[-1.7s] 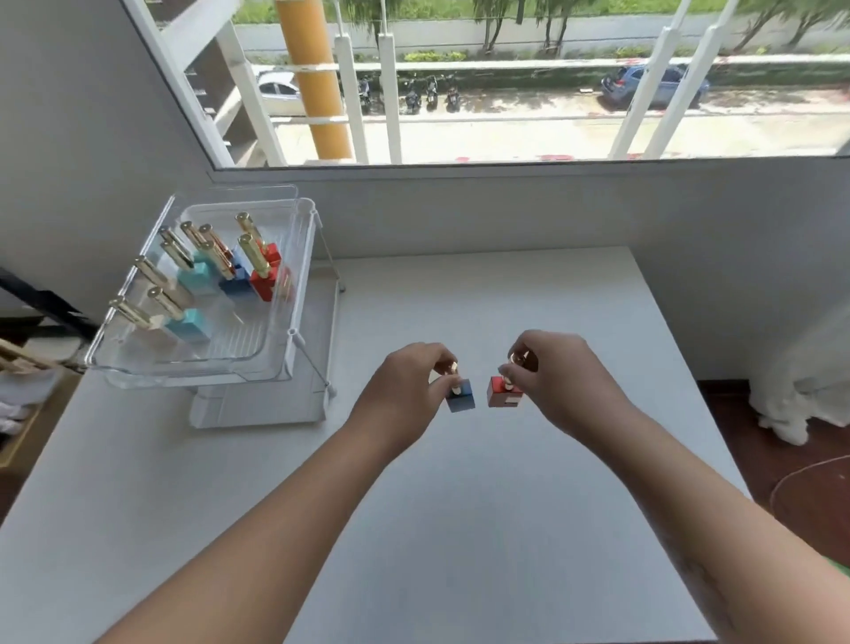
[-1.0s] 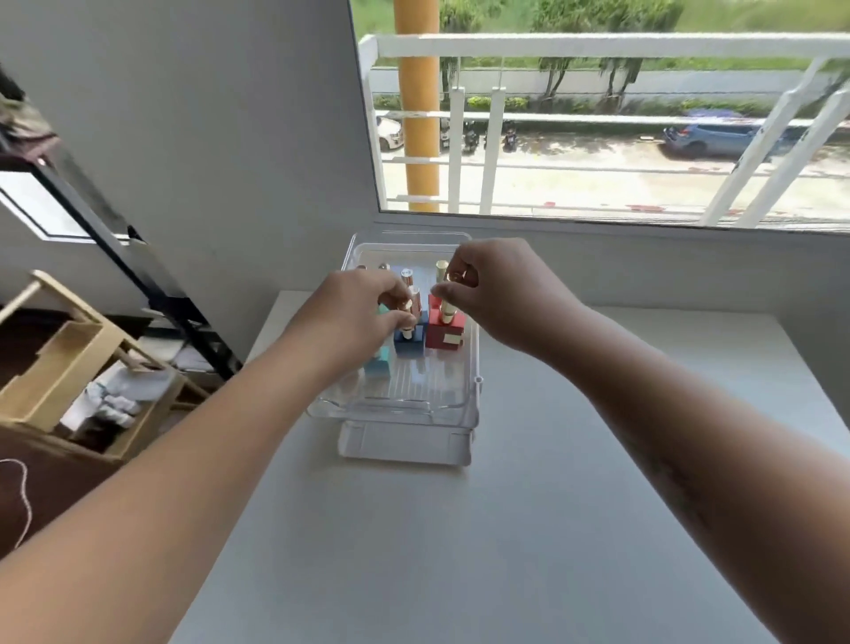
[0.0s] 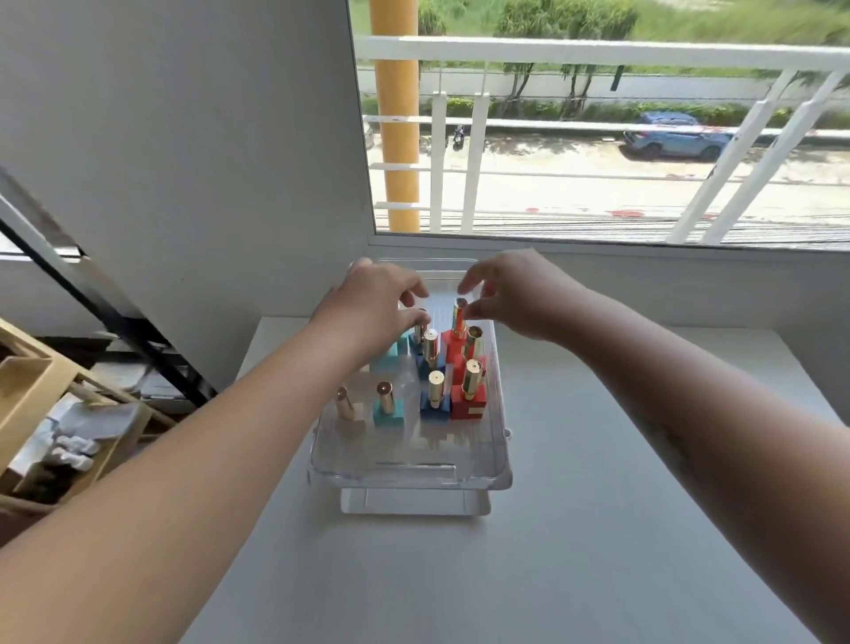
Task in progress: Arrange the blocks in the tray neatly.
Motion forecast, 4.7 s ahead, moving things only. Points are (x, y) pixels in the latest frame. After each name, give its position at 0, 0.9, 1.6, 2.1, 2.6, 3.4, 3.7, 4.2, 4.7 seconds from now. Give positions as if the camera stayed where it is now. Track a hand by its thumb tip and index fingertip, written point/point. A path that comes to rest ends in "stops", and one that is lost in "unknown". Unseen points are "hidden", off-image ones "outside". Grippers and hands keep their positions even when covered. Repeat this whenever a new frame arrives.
dark blue nail polish bottle: (436, 398) (436, 398) (436, 398) (436, 398) (436, 398) (436, 398) (436, 398) (435, 400) (438, 337)
red nail polish bottle: (469, 393) (469, 393) (469, 393) (469, 393) (469, 393) (469, 393) (469, 393) (469, 395) (471, 342)
dark blue nail polish bottle: (420, 336) (437, 279) (439, 276) (438, 263) stops
red nail polish bottle: (457, 335) (463, 278) (464, 278) (463, 269) stops
dark blue nail polish bottle: (430, 359) (430, 359) (430, 359) (430, 359) (432, 325) (439, 287) (439, 278) stops
red nail polish bottle: (469, 356) (469, 356) (469, 356) (469, 356) (467, 328) (465, 289) stops
left hand: (433, 310)/(429, 289) (445, 253)/(438, 249) (451, 252)/(431, 242) (448, 325)/(446, 309) (439, 307)/(438, 295) (445, 264)/(441, 246) (450, 278)/(442, 273) (448, 394)/(447, 371) (451, 313)/(447, 300)
right hand: (462, 310)/(457, 290) (460, 250)/(466, 244) (460, 257)/(468, 244) (472, 318)/(467, 313) (461, 300)/(465, 289) (464, 266)/(473, 242) (476, 289)/(480, 294) (462, 381)/(466, 363) (469, 311)/(472, 301)

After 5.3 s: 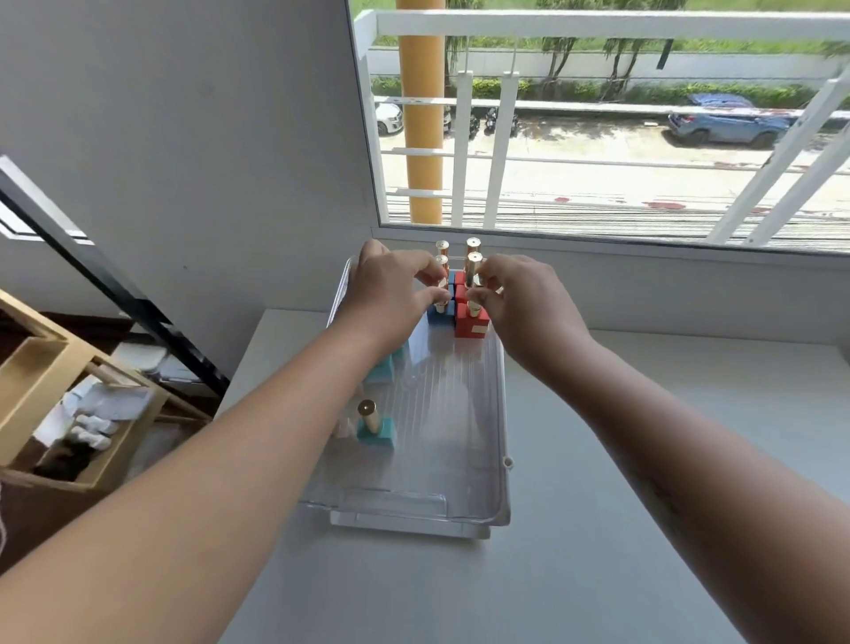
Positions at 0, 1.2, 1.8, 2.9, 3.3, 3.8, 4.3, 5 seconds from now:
teal nail polish bottle: (376, 361) (376, 361) (376, 361) (392, 290) stops
teal nail polish bottle: (373, 424) (373, 424) (373, 424) (373, 424) (373, 424) (373, 424) (380, 408) (389, 308)
beige nail polish bottle: (346, 376) (346, 376) (346, 376) (366, 283) stops
beige nail polish bottle: (344, 428) (344, 428) (344, 428) (344, 428) (344, 428) (344, 428) (337, 409) (363, 301)
left hand: (447, 288)/(446, 270) (360, 261)/(360, 256) (346, 258)/(344, 248) (359, 276)/(361, 267) (357, 283)/(352, 256) (312, 379)/(319, 362) (331, 406)/(326, 395) (352, 290)/(356, 277)
right hand: (473, 285)/(480, 284) (397, 265)/(393, 259) (388, 256)/(394, 244) (398, 284)/(392, 278) (386, 282)/(396, 261) (421, 385)/(387, 370) (377, 420)/(374, 408) (391, 320)/(396, 312)

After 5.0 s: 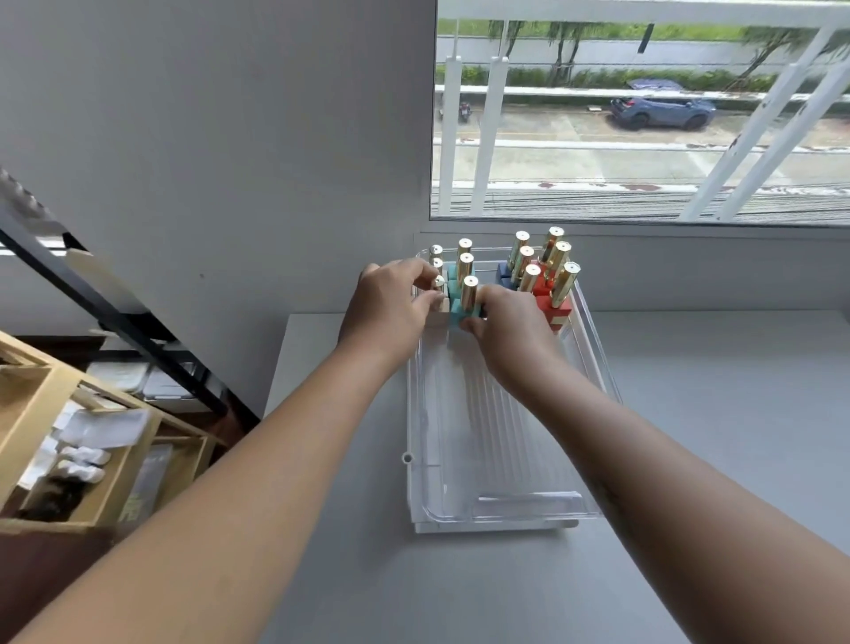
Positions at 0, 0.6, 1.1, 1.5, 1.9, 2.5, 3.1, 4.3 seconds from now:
left hand: (434, 289)/(435, 275) (421, 321)/(414, 287) (418, 318)/(412, 292) (401, 296)/(408, 292) (531, 322)/(497, 287) (542, 308)/(525, 278) (529, 313)/(514, 281) (412, 368)/(414, 346)
right hand: (469, 318)/(470, 309) (462, 319)/(468, 275) (458, 320)/(466, 273) (477, 346)/(492, 296) (592, 419)/(613, 353) (599, 423)/(616, 354) (599, 421)/(611, 355) (466, 341)/(469, 311)

